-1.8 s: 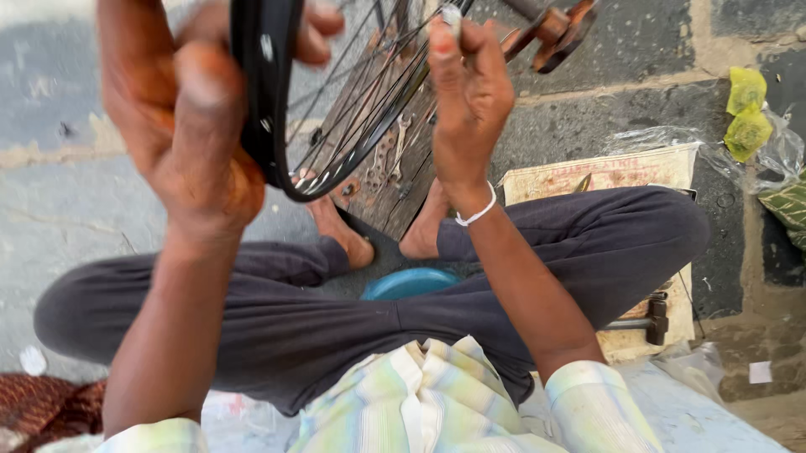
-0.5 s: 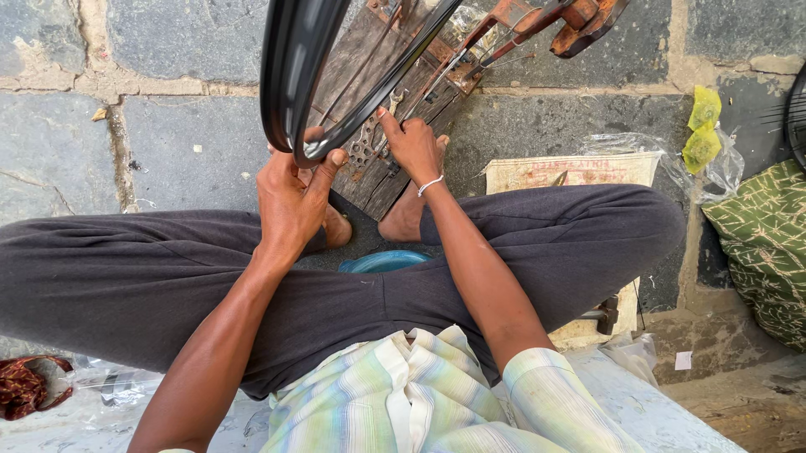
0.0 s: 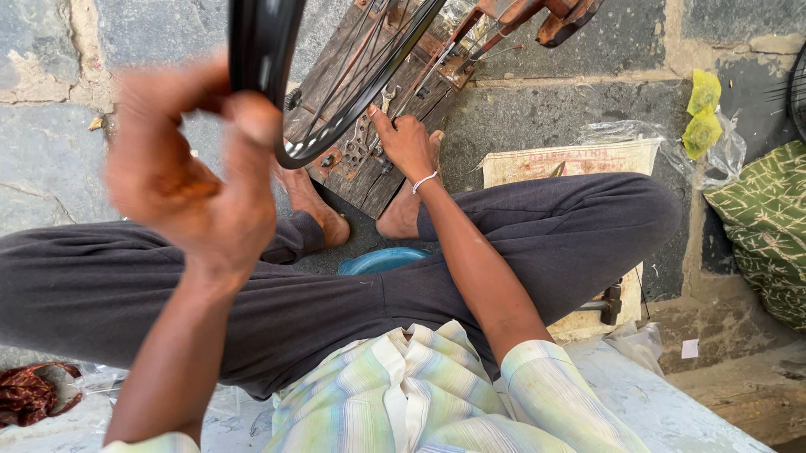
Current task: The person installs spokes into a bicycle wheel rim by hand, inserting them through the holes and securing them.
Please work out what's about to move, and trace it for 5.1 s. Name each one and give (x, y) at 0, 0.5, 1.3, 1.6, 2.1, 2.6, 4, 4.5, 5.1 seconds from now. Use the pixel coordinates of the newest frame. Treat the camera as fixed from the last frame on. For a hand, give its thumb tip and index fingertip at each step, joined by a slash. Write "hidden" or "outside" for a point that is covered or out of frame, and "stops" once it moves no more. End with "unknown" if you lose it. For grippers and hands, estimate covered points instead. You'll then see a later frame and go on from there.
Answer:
black spoked bicycle wheel: (330, 57) (349, 57) (336, 45) (377, 2) outside outside outside outside outside
round metal spoke wrench: hidden hidden (392, 117) (318, 118) (342, 48) (366, 11) (354, 30) (371, 39) (402, 111)
left hand: (277, 119)/(240, 110) (309, 75)/(275, 49) (249, 176)/(213, 133) (321, 170)/(275, 108) (335, 117)/(268, 7) (373, 112)/outside (359, 117)/(300, 35) (362, 112)/outside (320, 171)/(191, 20)
right hand: (374, 114)/(396, 150) (368, 114)/(394, 150) (371, 122)/(394, 123) (316, 147)/(325, 110) (304, 47)/outside (343, 39)/outside (354, 83)/outside (334, 22)/outside (367, 146)/(412, 86)

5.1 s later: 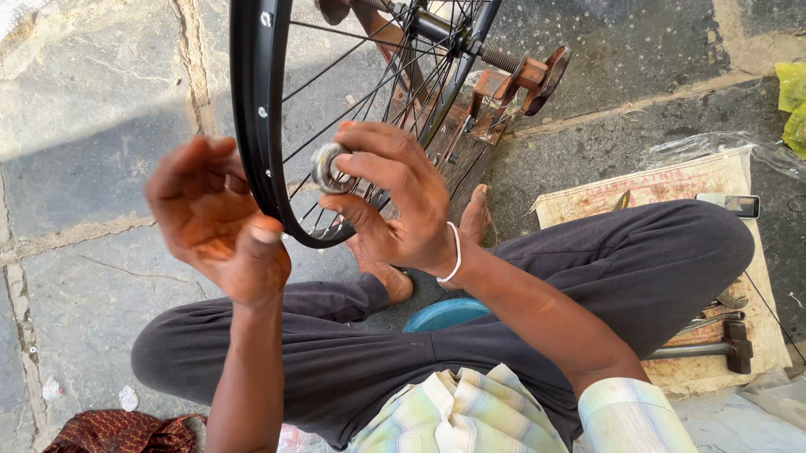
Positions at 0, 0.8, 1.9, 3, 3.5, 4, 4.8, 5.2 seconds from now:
black spoked bicycle wheel: (359, 88) (358, 88) (363, 75) (355, 91) (357, 87) (358, 75) (347, 144) (366, 142)
round metal spoke wrench: (332, 167) (295, 165) (323, 128) (303, 161) (295, 165) (294, 149) (430, 86) hidden
left hand: (273, 215)/(205, 148) (297, 221)/(273, 185) (298, 211)/(243, 169) (304, 219)/(292, 169) (301, 205)/(283, 167) (288, 211)/(259, 182) (260, 203)/(274, 151) (261, 210)/(290, 206)
right hand: (316, 195)/(331, 151) (306, 198)/(290, 159) (317, 162)/(318, 122) (306, 182)/(294, 160) (297, 177)/(292, 156) (303, 188)/(281, 140) (429, 116)/(432, 115) (431, 187)/(453, 209)

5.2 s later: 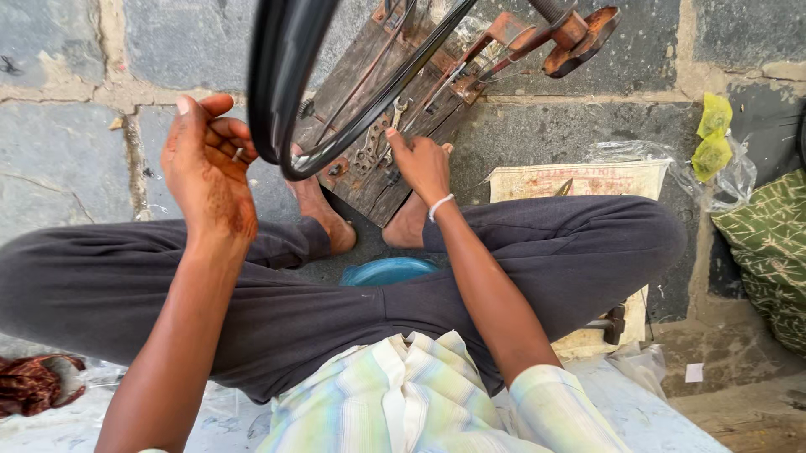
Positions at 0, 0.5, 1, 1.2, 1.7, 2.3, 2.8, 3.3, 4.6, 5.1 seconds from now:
black spoked bicycle wheel: (346, 63) (336, 66) (346, 60) (349, 56) (333, 51) (373, 49) (353, 56) outside outside outside
round metal spoke wrench: hidden hidden hidden hidden hidden hidden hidden (340, 93) outside (371, 44)
left hand: (187, 119)/(229, 123) (292, 145)/(296, 140) (340, 162)/(316, 131) (344, 156)/(323, 133) (286, 127)/(255, 122) (319, 46)/(282, 30) (329, 160)/(311, 144) (325, 156)/(284, 97) (315, 160)/outside (335, 137)/(280, 26)
right hand: (393, 135)/(408, 164) (385, 118)/(408, 150) (385, 116)/(403, 153) (386, 117)/(404, 152) (385, 115)/(408, 148) (385, 111)/(409, 148) (384, 123)/(410, 151) (331, 121)/(342, 80) (397, 38)/outside (354, 117)/outside

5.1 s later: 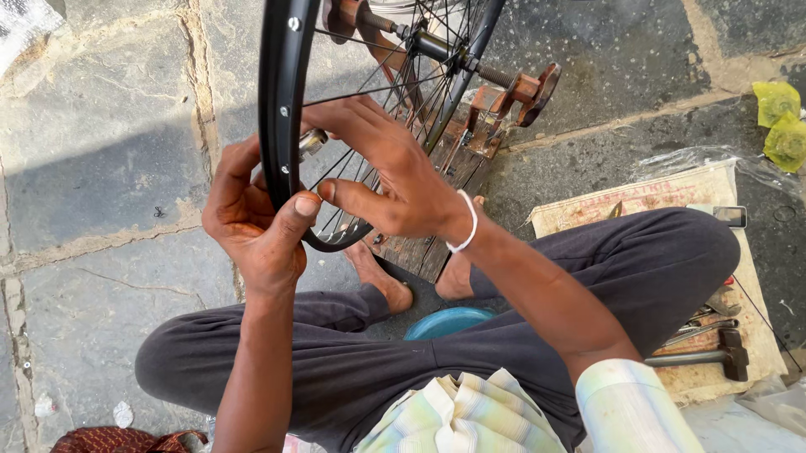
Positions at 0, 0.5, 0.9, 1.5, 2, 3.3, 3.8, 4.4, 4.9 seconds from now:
round metal spoke wrench: (311, 141) (300, 164) (311, 143) (310, 149) (310, 139) (316, 129) (307, 147) stops
left hand: (307, 199)/(271, 146) (303, 196)/(278, 160) (303, 197)/(261, 145) (310, 193)/(276, 142) (306, 189)/(275, 137) (315, 187)/(287, 143) (305, 189)/(277, 150) (304, 185)/(276, 140) (311, 184)/(295, 134)
right hand: (317, 184)/(293, 120) (290, 161)/(295, 132) (315, 156)/(302, 121) (286, 134)/(286, 97) (322, 174)/(297, 113) (331, 186)/(298, 110) (306, 186)/(252, 111) (290, 143)/(287, 104) (306, 154)/(305, 109)

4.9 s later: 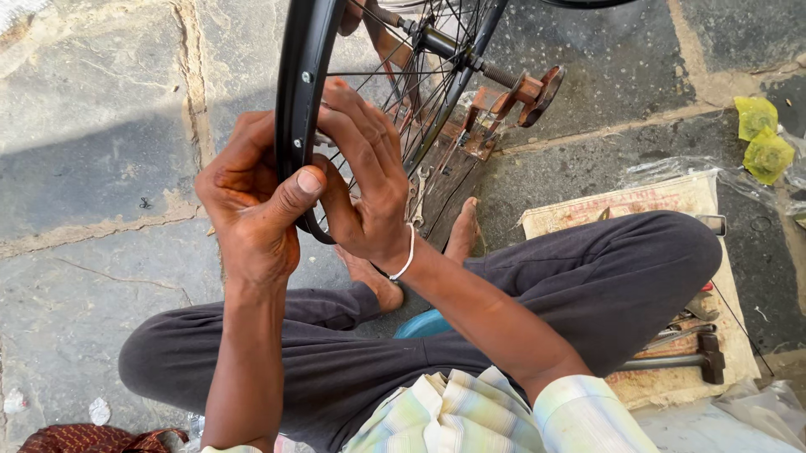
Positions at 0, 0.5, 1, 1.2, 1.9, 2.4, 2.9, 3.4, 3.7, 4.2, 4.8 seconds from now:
black spoked bicycle wheel: (384, 76) (380, 91) (368, 150) (356, 158) (364, 163) (363, 164) (363, 160) (328, 151) (337, 137) (326, 154) (334, 142)
round metal spoke wrench: (321, 141) (427, 83) hidden hidden hidden hidden hidden hidden hidden hidden (417, 188)
left hand: (321, 178)/(305, 129) (305, 107)/(269, 42) (271, 220)/(271, 215) (312, 231)/(308, 224) (365, 240)/(351, 218) (368, 229)/(354, 216) (367, 227)/(352, 213) (243, 191)/(226, 168) (294, 90)/(277, 103) (341, 214)/(324, 206) (321, 238)/(306, 222)
right hand: (315, 150)/(318, 105) (417, 122)/(420, 102) (421, 197)/(445, 223) (408, 192)/(433, 218) (409, 195)/(436, 223) (411, 195)/(434, 222) (413, 196)/(435, 223) (405, 191)/(433, 215) (408, 191)/(436, 217) (404, 193)/(434, 217) (406, 200)/(419, 194)

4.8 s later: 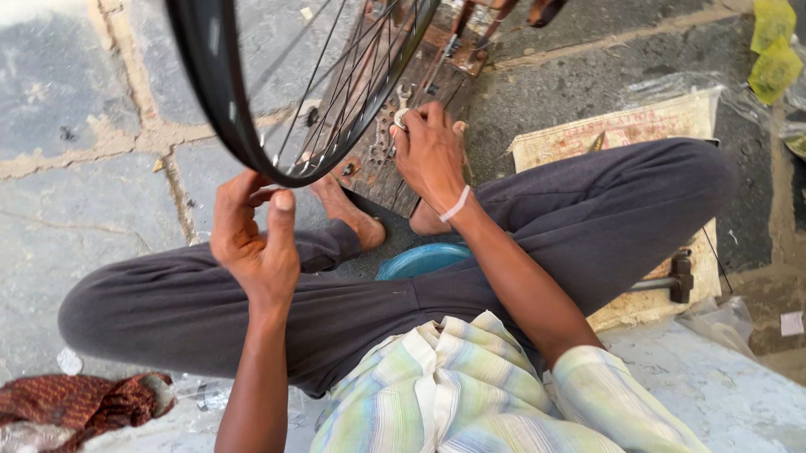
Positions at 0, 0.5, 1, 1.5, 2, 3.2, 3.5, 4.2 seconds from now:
black spoked bicycle wheel: (302, 63) (344, 17) outside outside outside (362, 9) (307, 60) (292, 55)
round metal spoke wrench: (402, 120) (292, 107) (274, 47) (285, 80) (289, 32) (276, 8) (260, 27) (378, 31)
left hand: (294, 191)/(273, 169) (415, 360)/(405, 344) (236, 220)/(241, 216) (229, 92)/(248, 113) (218, 61)/(226, 58) (214, 13)/outside (183, 9)/outside (222, 78)/(187, 38)
right hand: (389, 134)/(404, 127) (281, 145)/(285, 91) (269, 112)/(280, 61) (330, 82)/(237, 10) (295, 26)/outside (273, 69)/(297, 15) (262, 76)/(276, 23) (377, 82)/(392, 49)

